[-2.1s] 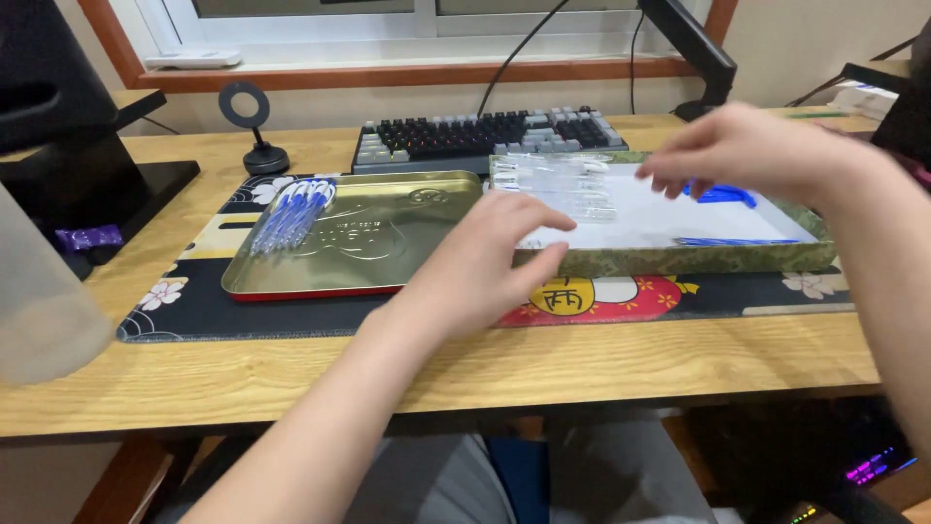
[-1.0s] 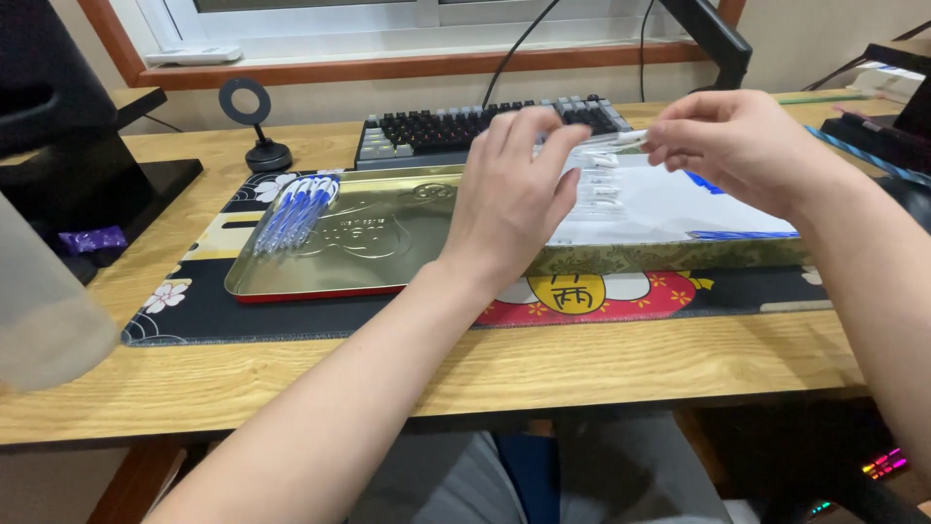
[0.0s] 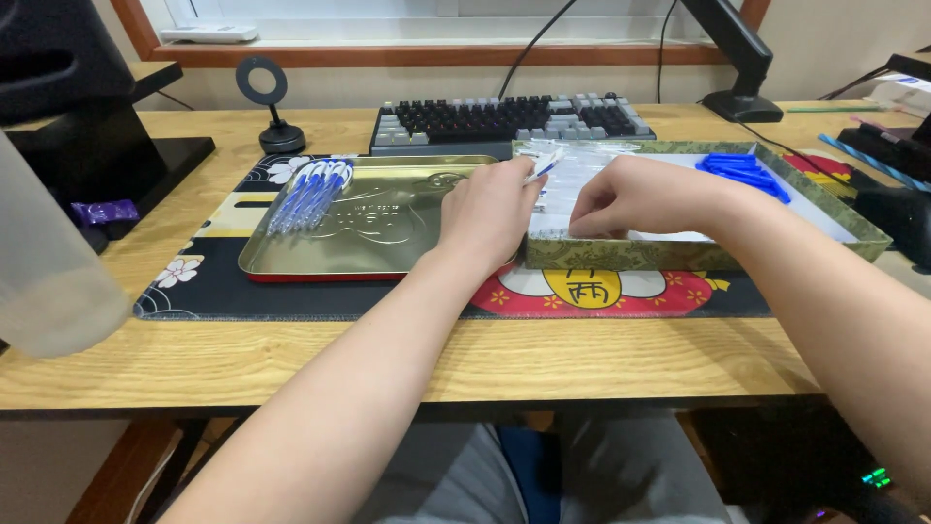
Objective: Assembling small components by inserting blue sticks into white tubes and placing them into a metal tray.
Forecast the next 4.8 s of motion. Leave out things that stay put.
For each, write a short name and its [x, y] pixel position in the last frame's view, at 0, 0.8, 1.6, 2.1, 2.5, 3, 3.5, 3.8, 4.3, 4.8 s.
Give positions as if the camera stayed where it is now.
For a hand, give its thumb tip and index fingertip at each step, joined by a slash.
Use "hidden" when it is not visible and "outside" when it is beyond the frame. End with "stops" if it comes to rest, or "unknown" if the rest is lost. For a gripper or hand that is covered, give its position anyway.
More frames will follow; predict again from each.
clear pen barrel with white clip: [540, 172] [571, 175] [556, 155] [571, 156] [571, 156] [571, 152] [571, 150] [577, 161] [565, 143] [565, 138]
left hand: [534, 185]/[532, 179] [566, 189]/[567, 170] [563, 167]/[542, 151] [572, 170]/[563, 163] [572, 170]/[563, 163] [571, 167]/[563, 164] [577, 162]/[564, 157] [583, 170]/[570, 159] [575, 151]/[563, 165] [572, 143]/[563, 151]
right hand: [575, 233]/[569, 231] [591, 197]/[589, 196] [617, 128]/[610, 134] [621, 132]/[615, 138] [612, 138]/[608, 151] [601, 136]/[599, 144] [604, 137]/[599, 150] [605, 148]/[600, 162] [733, 221]/[732, 225] [754, 234]/[754, 240]

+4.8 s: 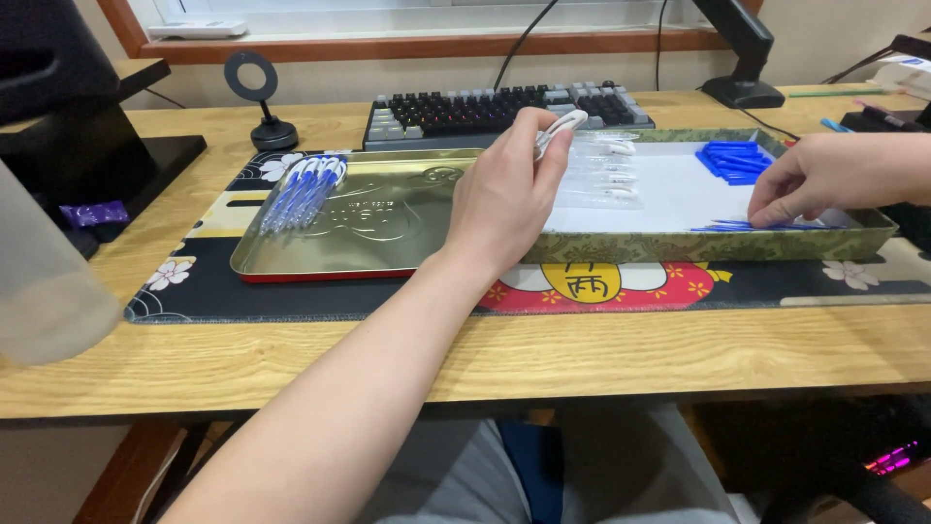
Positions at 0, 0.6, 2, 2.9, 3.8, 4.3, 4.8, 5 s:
clear pen barrel with white clip: [557, 128] [566, 152] [576, 150] [574, 158] [565, 146] stops
thin blue ink refill: [759, 226] [704, 184] [688, 109] [701, 84] hidden hidden hidden hidden
blue pen plunger stick: hidden hidden hidden hidden hidden hidden [725, 175] [724, 124]
left hand: [564, 133]/[556, 141] [589, 178]/[571, 161] [596, 164]/[585, 166] [592, 165]/[581, 169] [580, 147]/[570, 162] [579, 151]/[569, 166] stops
right hand: [753, 222]/[754, 228] [677, 171]/[670, 169] [640, 130]/[627, 137] [658, 101]/[642, 115] [733, 179]/[730, 188] [741, 180]/[732, 183] [742, 176]/[737, 178] [717, 140]/[715, 127]

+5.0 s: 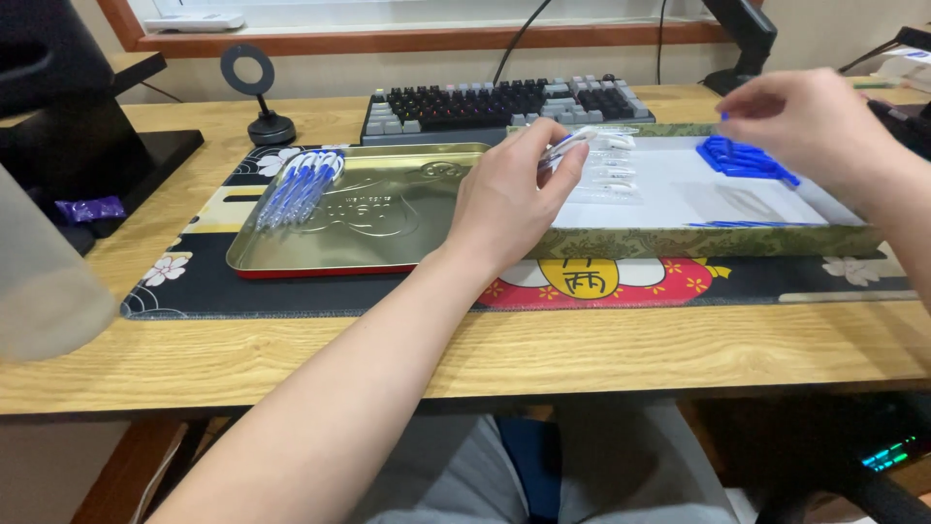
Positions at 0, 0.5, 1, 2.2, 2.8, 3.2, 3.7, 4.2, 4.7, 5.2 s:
clear pen barrel with white clip: [563, 146] [561, 147] [562, 142] [570, 147] [576, 149] [567, 152] [578, 155] stops
blue pen plunger stick: [726, 116] [636, 95] [620, 108] [601, 138] [605, 138] [601, 145] [613, 145] [607, 157] [612, 146] [609, 146]
left hand: [581, 148]/[570, 163] [582, 151]/[568, 163] [579, 148]/[566, 163] [586, 153]/[575, 156] [589, 153]/[581, 146] [582, 156]/[556, 161] [594, 166]/[565, 157] [590, 173]/[566, 167] [589, 161]/[557, 173] [587, 168]/[560, 165]
right hand: [718, 133]/[717, 120] [668, 66]/[669, 58] [644, 94]/[647, 80] [613, 144]/[596, 125] [605, 180]/[602, 112] [641, 181]/[635, 120] [625, 201]/[611, 147] [633, 194]/[603, 151] [644, 194]/[636, 133] [634, 197]/[608, 142]

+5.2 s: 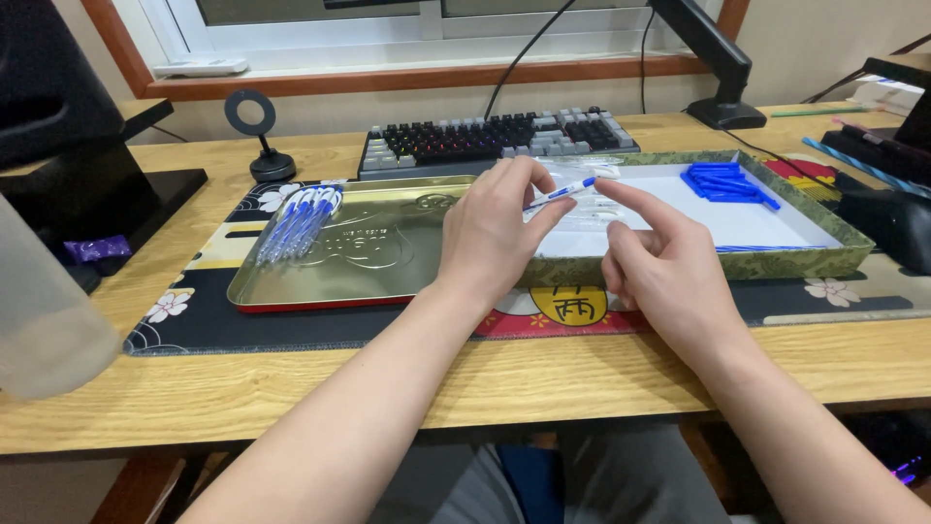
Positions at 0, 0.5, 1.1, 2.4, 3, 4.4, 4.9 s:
clear pen barrel with white clip: [557, 195] [563, 203] [570, 195] [575, 199] [575, 194] [342, 162] [330, 184]
blue pen plunger stick: [588, 182] [595, 193] [602, 189] [609, 195] [608, 187] [354, 154] [338, 176]
left hand: [570, 203]/[544, 200] [579, 209]/[555, 205] [583, 203]/[556, 207] [592, 211]/[570, 203] [587, 202]/[558, 209] [332, 178]/[338, 187] [332, 183]/[310, 191]
right hand: [612, 230]/[587, 178] [621, 229]/[590, 193] [641, 227]/[602, 185] [641, 228]/[604, 194] [655, 224]/[611, 195] [658, 228]/[632, 185] [650, 225]/[621, 187]

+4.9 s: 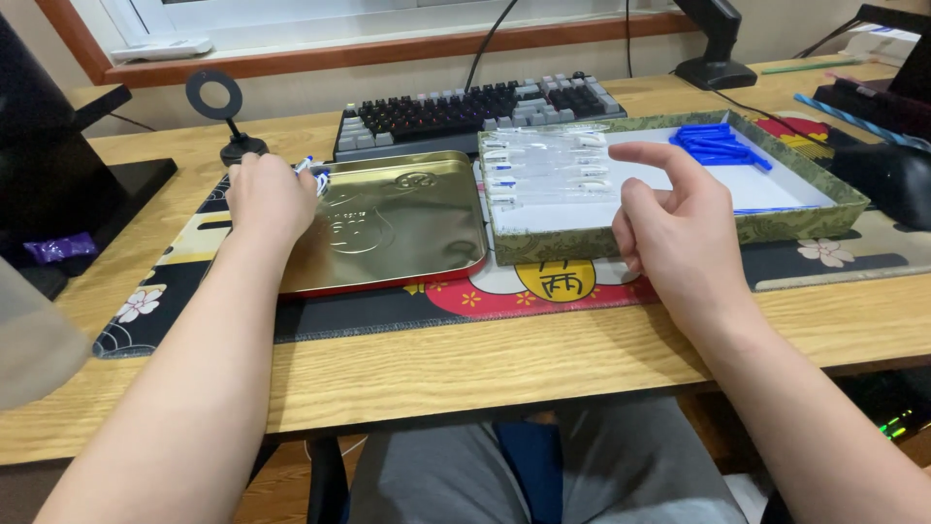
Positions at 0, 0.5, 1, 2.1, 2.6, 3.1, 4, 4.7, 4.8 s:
clear pen barrel with white clip: [303, 167] [314, 171] [318, 172] [315, 178] [314, 183] [314, 183] [313, 187] [308, 198] [307, 199]
black computer mouse: [887, 180] [887, 180] [887, 180] [887, 180] [887, 180] [887, 180] [870, 164] [879, 165] [878, 165]
left hand: [304, 166]/[282, 176] [314, 195]/[306, 184] [313, 202]/[312, 176] [304, 200]/[308, 198] [319, 191]/[288, 167] [305, 184]/[288, 173] [284, 170]/[294, 193] [323, 152]/[336, 164] [340, 142]/[355, 154]
right hand: [635, 193]/[604, 154] [632, 197]/[597, 160] [632, 196]/[596, 162] [631, 195]/[597, 163] [635, 194]/[598, 163] [634, 192]/[597, 165] [873, 153]/[876, 138] [876, 166]/[879, 141] [877, 165]/[876, 142]

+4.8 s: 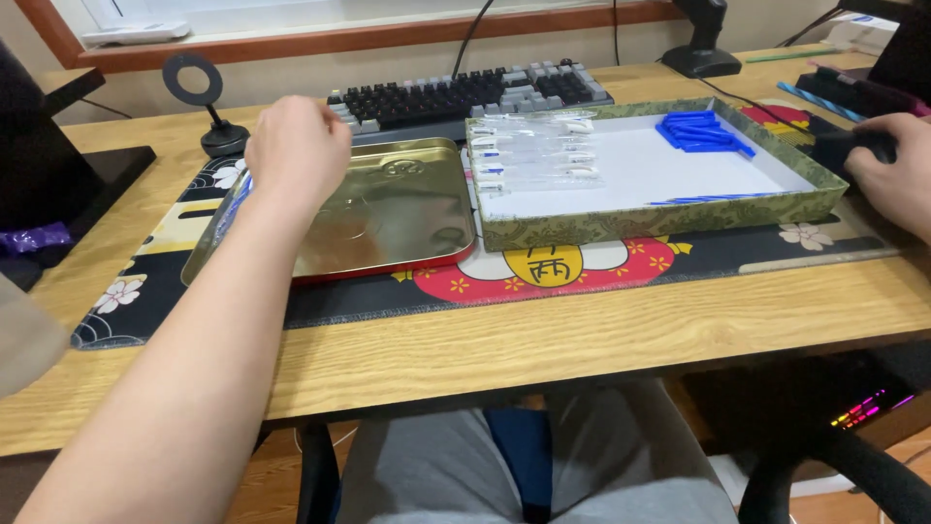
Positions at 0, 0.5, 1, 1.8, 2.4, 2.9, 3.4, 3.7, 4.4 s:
clear pen barrel with white clip: hidden [535, 121] [548, 116] [501, 65] [525, 112] [512, 103] [547, 123] [547, 122] [529, 110]
black computer mouse: [858, 151] [858, 155] [846, 152] [837, 169] stops
left hand: [327, 129]/[342, 141] [453, 164]/[450, 161] [525, 115]/[522, 109] [474, 103]/[485, 84] [479, 142]/[500, 122] [481, 128]/[492, 115] [534, 155]/[527, 153] [533, 144]/[521, 151] [520, 127]/[512, 128]
right hand: [856, 153]/[856, 130] [866, 142]/[861, 130] [843, 166]/[848, 127] [807, 106]/[819, 79] [534, 216]/[545, 226] [546, 208]/[554, 221] [555, 147]/[568, 165] [554, 140]/[560, 160] [565, 116]/[569, 124]

